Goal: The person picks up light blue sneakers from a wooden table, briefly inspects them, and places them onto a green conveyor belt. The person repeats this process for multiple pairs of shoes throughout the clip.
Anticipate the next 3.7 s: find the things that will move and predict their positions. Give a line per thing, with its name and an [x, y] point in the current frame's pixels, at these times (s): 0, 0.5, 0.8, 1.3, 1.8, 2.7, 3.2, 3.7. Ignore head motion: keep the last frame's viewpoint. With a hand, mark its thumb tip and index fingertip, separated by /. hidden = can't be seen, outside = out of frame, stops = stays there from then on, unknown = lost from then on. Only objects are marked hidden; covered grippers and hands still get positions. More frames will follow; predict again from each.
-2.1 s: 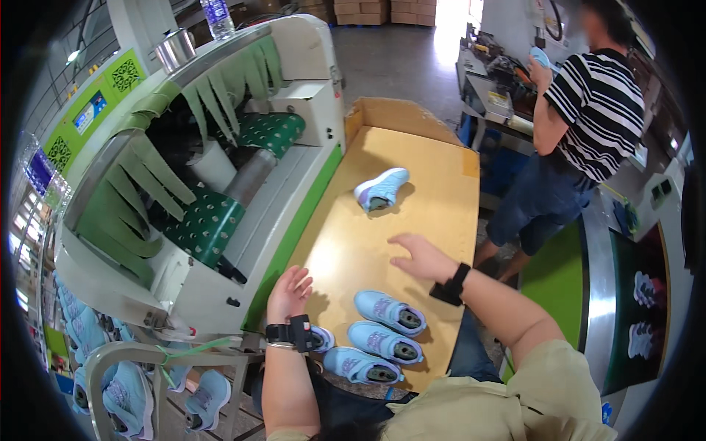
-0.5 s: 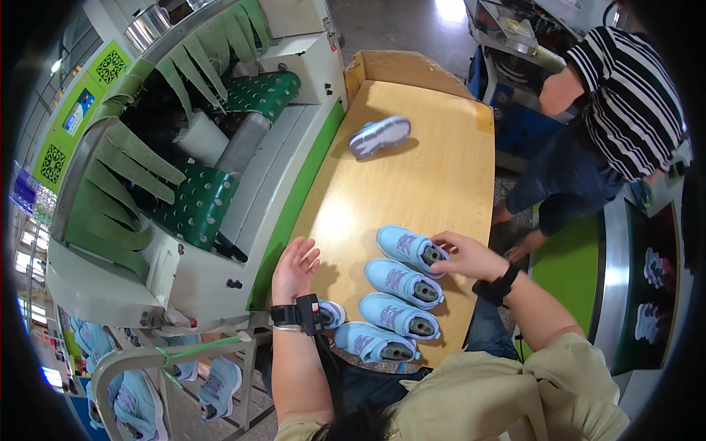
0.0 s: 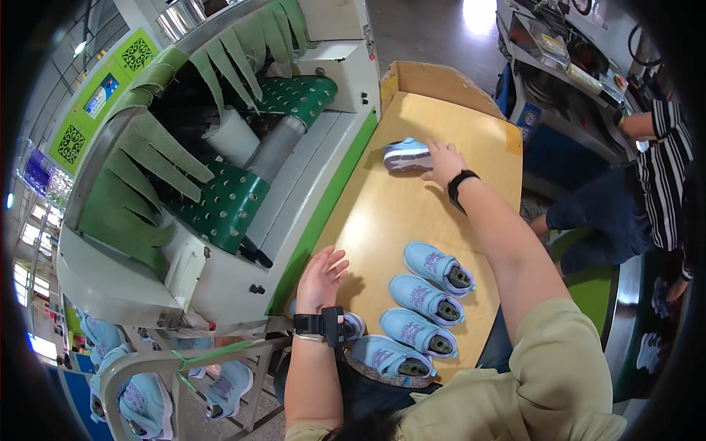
light blue sneaker: [439, 268] [439, 268] [439, 268] [439, 268] [433, 269] [351, 246] stops
light blue sneaker: [408, 157] [478, 225] [475, 224] [350, 275] [338, 274] stops
light blue sneaker: hidden hidden hidden hidden hidden [445, 164] [411, 198] [371, 223]
left hand: [323, 253]/[331, 248] [323, 253]/[331, 247] [322, 250]/[330, 245] [340, 250]/[323, 231] [353, 256]/[352, 249] [325, 249]/[334, 239] [332, 247]/[337, 237] [369, 256]/[358, 238]
right hand: [425, 167]/[428, 142] [506, 222]/[497, 209] [482, 244]/[492, 219] [369, 286]/[355, 260] [449, 286]/[442, 255] [383, 199]/[380, 168] [416, 213]/[410, 182] [435, 268]/[421, 229]

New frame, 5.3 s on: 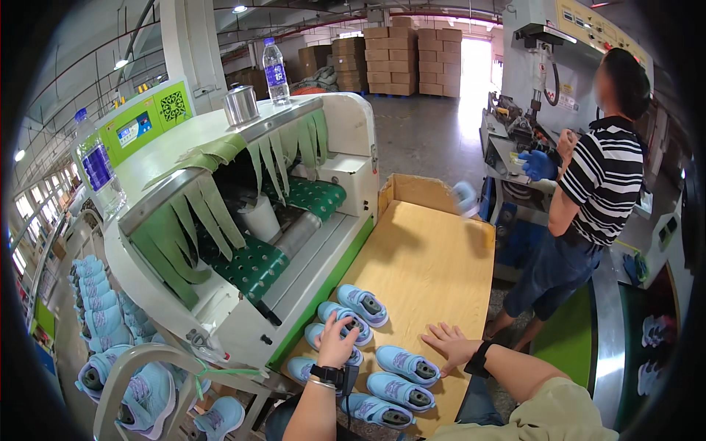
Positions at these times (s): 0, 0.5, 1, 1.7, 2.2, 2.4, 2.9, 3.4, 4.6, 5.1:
light blue sneaker: hidden [398, 218] [398, 218] [398, 218] [398, 218] [398, 218] [392, 222] [399, 294] [417, 341] [417, 341]
light blue sneaker: hidden hidden hidden hidden hidden hidden hidden [419, 254] [419, 254] [422, 308]
left hand: [359, 332]/[351, 320] [358, 332]/[351, 322] [358, 332]/[351, 322] [344, 332]/[341, 321] [350, 335]/[345, 323] [356, 340]/[348, 325] [366, 345]/[355, 324] [364, 342]/[355, 322] [359, 336]/[353, 319] [347, 336]/[342, 320]

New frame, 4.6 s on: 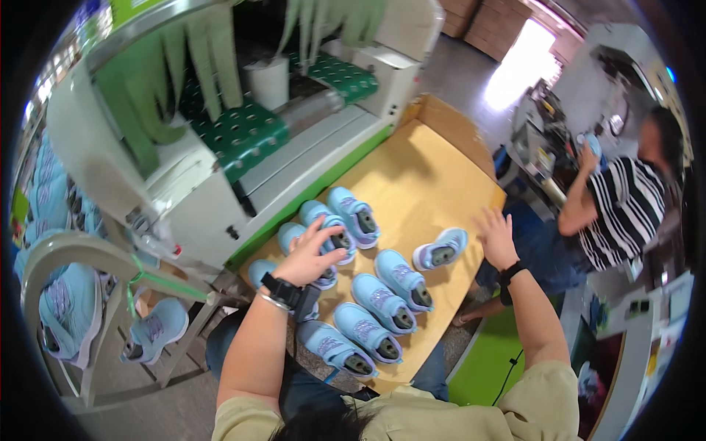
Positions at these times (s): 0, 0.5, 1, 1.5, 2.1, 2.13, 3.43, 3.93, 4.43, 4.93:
light blue sneaker: [440, 249] [413, 245] [422, 258] [421, 259] [423, 258] [422, 258] [424, 258] stops
left hand: [344, 255]/[341, 230] [328, 249]/[327, 227] [317, 237]/[320, 220] [317, 238]/[321, 225] [340, 249]/[338, 229] [339, 249]/[337, 229] [330, 246]/[331, 227] [340, 253]/[335, 229] stops
right hand: [477, 240]/[479, 219] [420, 265]/[420, 239] [410, 266]/[422, 248] [409, 267]/[423, 249] [410, 267]/[423, 248] [410, 267]/[423, 248] [413, 268]/[422, 251] [422, 272]/[435, 254] stops

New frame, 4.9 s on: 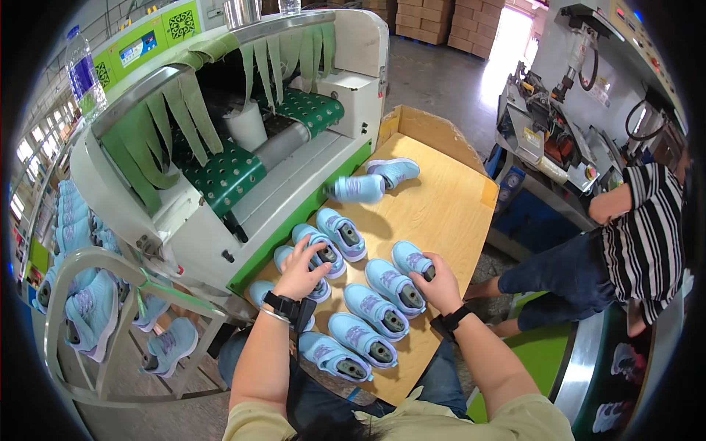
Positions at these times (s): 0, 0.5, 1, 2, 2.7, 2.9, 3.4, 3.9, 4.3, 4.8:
light blue sneaker: [414, 261] [412, 261] [415, 265] [415, 265] [324, 93] [296, 98] [261, 104] stops
light blue sneaker: [393, 172] [393, 172] [393, 172] [305, 201] [223, 169] [201, 149] stops
light blue sneaker: hidden hidden hidden hidden hidden [398, 137] [403, 147] [408, 149] [408, 159] [434, 218]
left hand: [330, 267]/[324, 245] [331, 268]/[325, 247] [334, 267]/[329, 250] [265, 214]/[321, 208] [223, 194]/[242, 177] [231, 195]/[245, 175] [262, 222]/[278, 207] [275, 218]/[289, 209] stops
right hand: [414, 275]/[426, 256] [415, 269]/[425, 261] [422, 183]/[434, 161] [411, 226]/[410, 210] [357, 111]/[376, 72] [310, 114]/[312, 82] [403, 159]/[403, 153] [399, 163]/[404, 147] [394, 152]/[405, 153] [440, 237]/[450, 205]

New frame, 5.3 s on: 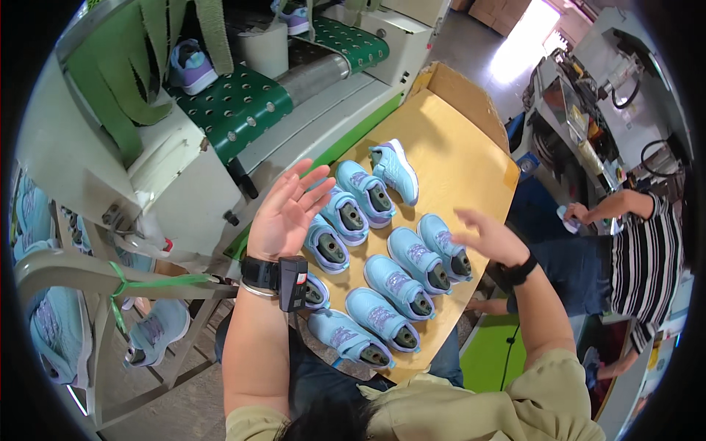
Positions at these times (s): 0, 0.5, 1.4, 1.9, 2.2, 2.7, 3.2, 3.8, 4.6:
light blue sneaker: [395, 170] [426, 151] [462, 222] [462, 222] [462, 222] [462, 216] [350, 19] outside outside
light blue sneaker: hidden [425, 109] [425, 109] [417, 130] [422, 176] [239, 101] [239, 75] [213, 66] [213, 66]
light blue sneaker: hidden hidden hidden hidden hidden hidden hidden [417, 118] [375, 134]
left hand: [291, 177]/[307, 162] [291, 177]/[309, 161] [302, 176]/[318, 164] [310, 173]/[324, 161] [354, 187]/[400, 199] [221, 130]/[271, 104] [244, 134]/[285, 118] [266, 154]/[293, 141] [318, 162]/[353, 160]
right hand: [453, 241]/[459, 213] [445, 131]/[450, 112] [463, 149]/[473, 135] [439, 132]/[446, 125] [418, 138]/[405, 136] [469, 237]/[481, 211] [362, 49]/[366, 13] [446, 115]/[444, 95] [428, 141]/[432, 111]

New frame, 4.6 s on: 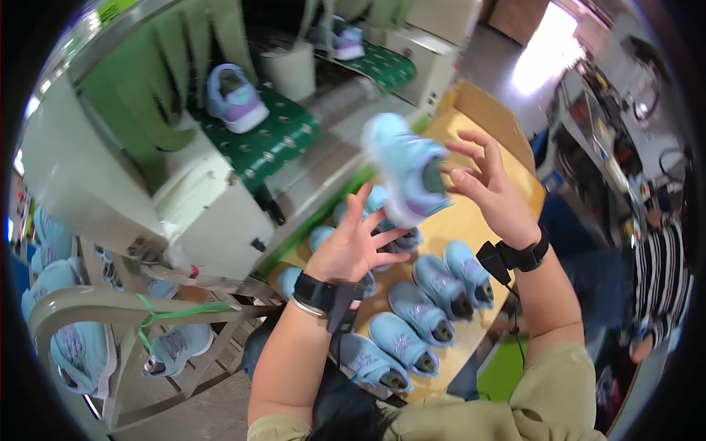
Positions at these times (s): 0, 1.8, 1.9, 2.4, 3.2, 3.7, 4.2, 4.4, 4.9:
light blue sneaker: [442, 286] [446, 288] [446, 287] [446, 287] [446, 287] [446, 287] [454, 164] [405, 32] [353, 42]
light blue sneaker: [406, 168] [218, 102] [218, 102] [218, 102] [218, 102] [218, 102] [218, 102] [218, 102] hidden
light blue sneaker: hidden [550, 201] [550, 201] [469, 201] [431, 214] [288, 184] [223, 144] [226, 124] [226, 124]
left hand: [348, 193]/[382, 188] [384, 225]/[391, 220] [383, 225]/[390, 220] [383, 221]/[391, 218] [377, 216]/[387, 210] [294, 175]/[355, 158] [262, 168]/[295, 143] [270, 172]/[304, 147] [295, 181]/[321, 161]
right hand: [458, 172]/[462, 139] [456, 291]/[454, 272] [455, 284]/[454, 265] [453, 206]/[476, 182] [441, 214]/[452, 195] [463, 296]/[471, 262] [487, 166]/[492, 136] [419, 50]/[432, 24] [403, 198]/[402, 184]

